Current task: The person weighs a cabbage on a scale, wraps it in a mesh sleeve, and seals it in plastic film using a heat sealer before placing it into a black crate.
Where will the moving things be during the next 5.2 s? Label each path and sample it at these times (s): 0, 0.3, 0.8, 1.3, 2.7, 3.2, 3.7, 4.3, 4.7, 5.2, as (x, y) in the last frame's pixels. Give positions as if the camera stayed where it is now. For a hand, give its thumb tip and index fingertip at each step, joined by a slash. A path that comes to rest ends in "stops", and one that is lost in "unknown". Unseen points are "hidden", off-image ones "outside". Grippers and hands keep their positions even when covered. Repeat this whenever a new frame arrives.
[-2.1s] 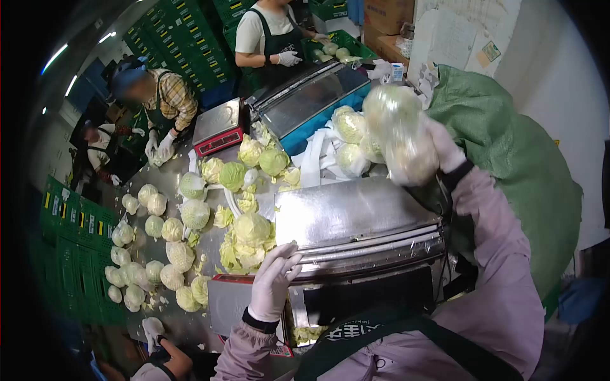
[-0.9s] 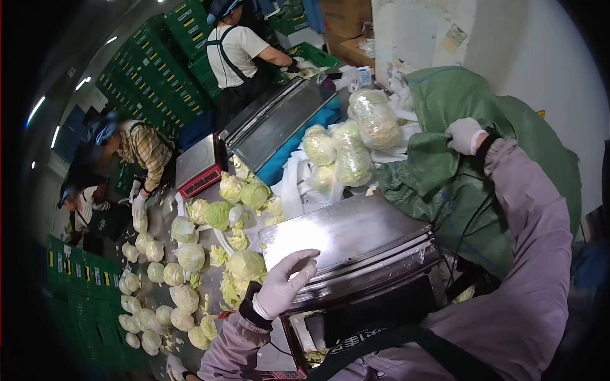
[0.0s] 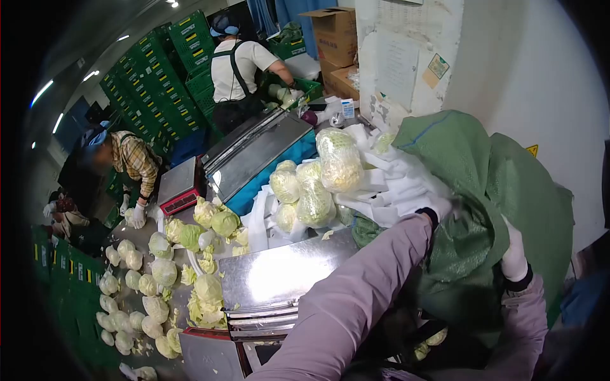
green woven sack: (486, 214) (482, 205) (469, 217) stops
bunch of white foam sleeves: (400, 186) (401, 188) (373, 187) (300, 210) (250, 236) stops
light green cabbage: (177, 340) (177, 340) (177, 340) (177, 340) (177, 340) (177, 340) (175, 332) (187, 365) (196, 373) (196, 372)
white foam mesh sleeve: hidden hidden hidden hidden hidden hidden (247, 292) (274, 274) (218, 335) (228, 362)
left hand: (448, 212)/(440, 198) (446, 215)/(439, 205) (350, 186)/(351, 184) (238, 209)/(243, 212) outside (166, 365)/(176, 366) (168, 331)/(175, 334) (197, 375)/(174, 357) outside/(176, 370) outside
right hand: (493, 234)/(485, 217) (497, 225)/(487, 212) (503, 218)/(489, 206) (477, 235)/(476, 211) (272, 254)/(274, 246) (254, 275)/(248, 259) (249, 324)/(248, 302) (268, 289)/(267, 267) (230, 370)/(208, 337) outside/(217, 374)

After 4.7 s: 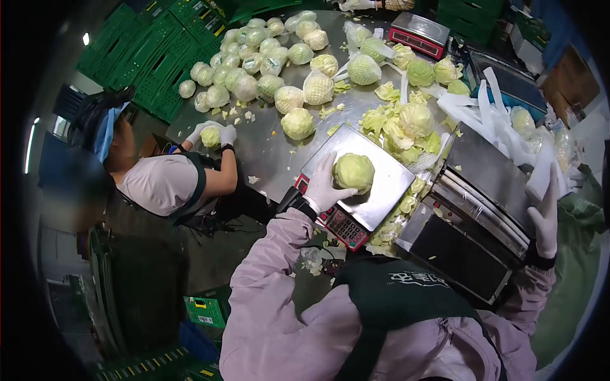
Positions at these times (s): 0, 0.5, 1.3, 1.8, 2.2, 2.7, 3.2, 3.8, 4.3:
light green cabbage: (354, 173) (349, 172) (349, 172) (349, 174) (355, 227) (357, 220) (364, 198) (376, 163) (376, 163)
white foam mesh sleeve: (543, 170) (510, 194) (374, 222) (341, 173) (349, 222) (357, 218) (361, 191) (376, 163) (376, 163)
left hand: (354, 193)/(335, 153) (404, 234)/(405, 214) (364, 212)/(380, 203) (326, 178)/(332, 176) (320, 198)/(344, 196) (353, 190)/(378, 190) (329, 175)/(339, 156) (337, 137)/(327, 119) (449, 67)/(443, 72)
right hand: (537, 200)/(550, 165) (467, 210)/(463, 195) (400, 224)/(391, 224) (366, 163)/(370, 158) (374, 191)/(370, 195) (391, 194)/(384, 194) (397, 182)/(374, 180) (408, 182)/(407, 169) (504, 174)/(503, 171)

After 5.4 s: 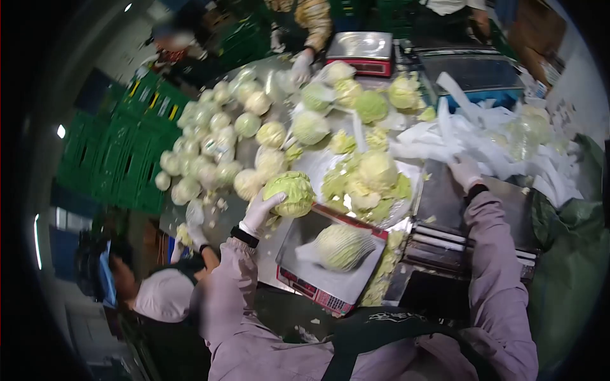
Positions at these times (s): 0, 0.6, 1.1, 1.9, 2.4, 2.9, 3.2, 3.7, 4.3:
light green cabbage: (340, 247) (340, 247) (340, 247) (340, 247) (340, 247) (340, 247) (340, 247) (333, 240) (504, 175)
green cabbage: (289, 193) (285, 265) (273, 277) (273, 277) (290, 272) (300, 332) (355, 323) (507, 217) (498, 222)
white foam mesh sleeve: (336, 248) (336, 248) (336, 248) (336, 248) (336, 248) (336, 248) (336, 248) (334, 238) (505, 175)
white foam mesh sleeve: hidden (508, 257) (379, 353) (311, 316) (277, 282) (308, 320) (357, 311) (504, 218) (494, 220)
left hand: (283, 195)/(286, 181) (295, 266)/(274, 253) (343, 325)/(343, 308) (295, 312)/(309, 305) (282, 273)/(291, 265) (297, 306)/(316, 303) (308, 292)/(315, 274) (327, 238)/(326, 222) (508, 174)/(499, 150)
right hand: (448, 158)/(454, 154) (483, 194)/(472, 173) (352, 308)/(348, 305) (313, 308)/(305, 301) (280, 274)/(289, 265) (311, 304)/(312, 302) (385, 294)/(361, 288) (522, 212)/(512, 205) (510, 217)/(504, 220)

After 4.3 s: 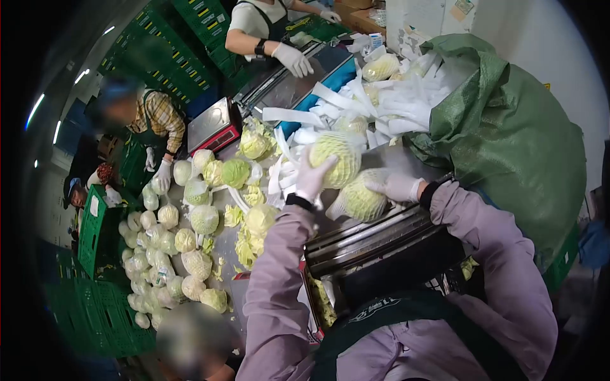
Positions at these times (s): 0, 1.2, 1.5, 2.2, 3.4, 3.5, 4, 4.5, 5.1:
light green cabbage: (335, 159) (359, 148) (359, 148) (359, 148) (352, 161) (353, 159) (352, 160) (385, 282) (381, 295)
green cabbage: (363, 197) (374, 190) (374, 190) (374, 190) (372, 193) (373, 192) (373, 193) (393, 313) (385, 335)
white foam mesh sleeve: (335, 159) (359, 148) (359, 148) (359, 148) (352, 161) (353, 159) (352, 160) (385, 282) (381, 295)
white foam mesh sleeve: (360, 198) (373, 190) (373, 190) (373, 190) (372, 193) (373, 191) (373, 193) (393, 314) (385, 335)
clear plastic film sheet: hidden hidden (391, 217) (348, 151) (358, 177) (360, 175) (363, 180) (391, 291) (394, 314)
left hand: (334, 157)/(318, 143) (334, 172)/(326, 159) (341, 250)/(354, 241) (303, 159)/(309, 139) (341, 170)/(344, 179) (333, 178)/(332, 174) (351, 192)/(330, 154) (363, 320)/(382, 312) (317, 329)/(328, 343)
right hand: (365, 188)/(373, 189) (428, 186)/(422, 183) (442, 203)/(429, 208) (390, 129)/(374, 109) (382, 167)/(381, 176) (387, 162)/(384, 160) (388, 167)/(372, 148) (431, 282)/(418, 288) (463, 266)/(456, 277)

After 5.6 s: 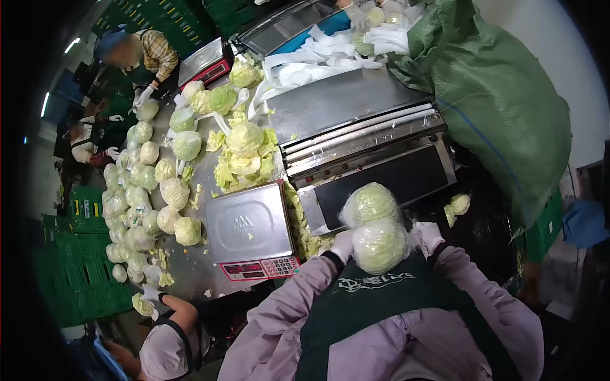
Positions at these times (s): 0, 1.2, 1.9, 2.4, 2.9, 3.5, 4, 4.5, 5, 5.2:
light green cabbage: (371, 207) (408, 267) (380, 238) (336, 112) (332, 96) (332, 96) (334, 99) (356, 166) (357, 185) (346, 143)
green cabbage: (379, 245) (471, 252) (437, 236) (381, 94) (366, 84) (366, 84) (367, 86) (398, 148) (399, 187) (402, 163)
white foam mesh sleeve: (371, 207) (408, 267) (380, 238) (336, 112) (332, 96) (332, 96) (334, 98) (355, 165) (357, 184) (347, 141)
white foam mesh sleeve: (379, 245) (471, 252) (437, 236) (381, 94) (366, 84) (366, 84) (367, 86) (398, 148) (399, 187) (402, 163)
clear plastic film sheet: (377, 231) (444, 245) (408, 238) (359, 103) (349, 90) (349, 90) (351, 92) (376, 157) (378, 185) (374, 151)
left hand: (355, 226)/(365, 230) (427, 280)/(446, 246) (385, 236)/(388, 204) (344, 127)/(325, 80) (307, 141)/(320, 123) (316, 139)/(313, 141) (329, 111)/(304, 76) (352, 145)/(348, 144) (339, 170)/(335, 170) (320, 104)/(311, 98)
right hand: (417, 224)/(415, 231) (439, 168)/(435, 175) (400, 222)/(398, 230) (395, 70)/(382, 73) (412, 102)/(407, 100) (409, 111)/(412, 109) (394, 89)/(376, 53) (404, 147)/(392, 108) (405, 160)/(392, 165) (381, 140)/(366, 122)

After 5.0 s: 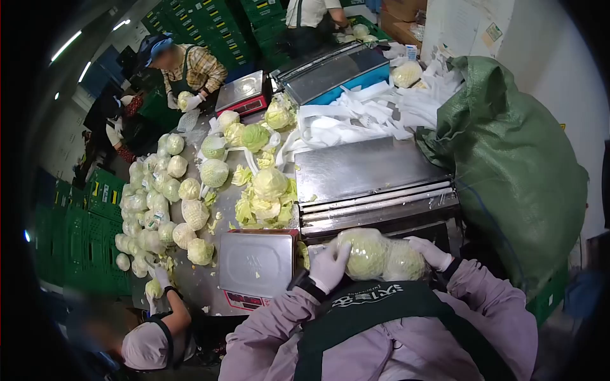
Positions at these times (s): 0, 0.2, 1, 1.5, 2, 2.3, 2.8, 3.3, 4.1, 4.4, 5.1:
light green cabbage: (363, 253) (357, 223) (375, 88) (384, 97) stops
green cabbage: (402, 261) (404, 249) (394, 90) (403, 98) stops
pale yellow-green cabbage: (270, 184) (270, 184) (270, 184) (265, 179) (237, 204) (243, 270) (241, 281) (241, 281) (255, 297) (284, 295) (375, 159)
white foam mesh sleeve: (363, 253) (357, 223) (374, 87) (383, 96) stops
white foam mesh sleeve: (402, 261) (404, 249) (394, 90) (403, 98) stops
white foam mesh sleeve: hidden hidden hidden (314, 121) (347, 88) (372, 149) (368, 294) (313, 333) (254, 305) (278, 287) (376, 163)
clear plastic film sheet: (382, 257) (381, 236) (381, 88) (390, 97) stops
left hand: (346, 245)/(343, 242) (335, 198)/(329, 189) (228, 243)/(222, 239) (272, 168)/(246, 184) (224, 203)/(230, 199) (246, 273)/(228, 260) (286, 299)/(266, 277) (254, 312)/(259, 311) (243, 302)/(252, 289) (241, 280)/(256, 268) (360, 158)/(347, 156)
right hand: (410, 243)/(398, 243) (384, 238)/(375, 217) (373, 80)/(376, 84) (325, 124)/(326, 125) (366, 102)/(362, 90) (394, 119)/(391, 99) (297, 268)/(295, 269) (290, 306)/(289, 306) (259, 288)/(267, 284) (295, 259)/(293, 260) (398, 140)/(387, 146)

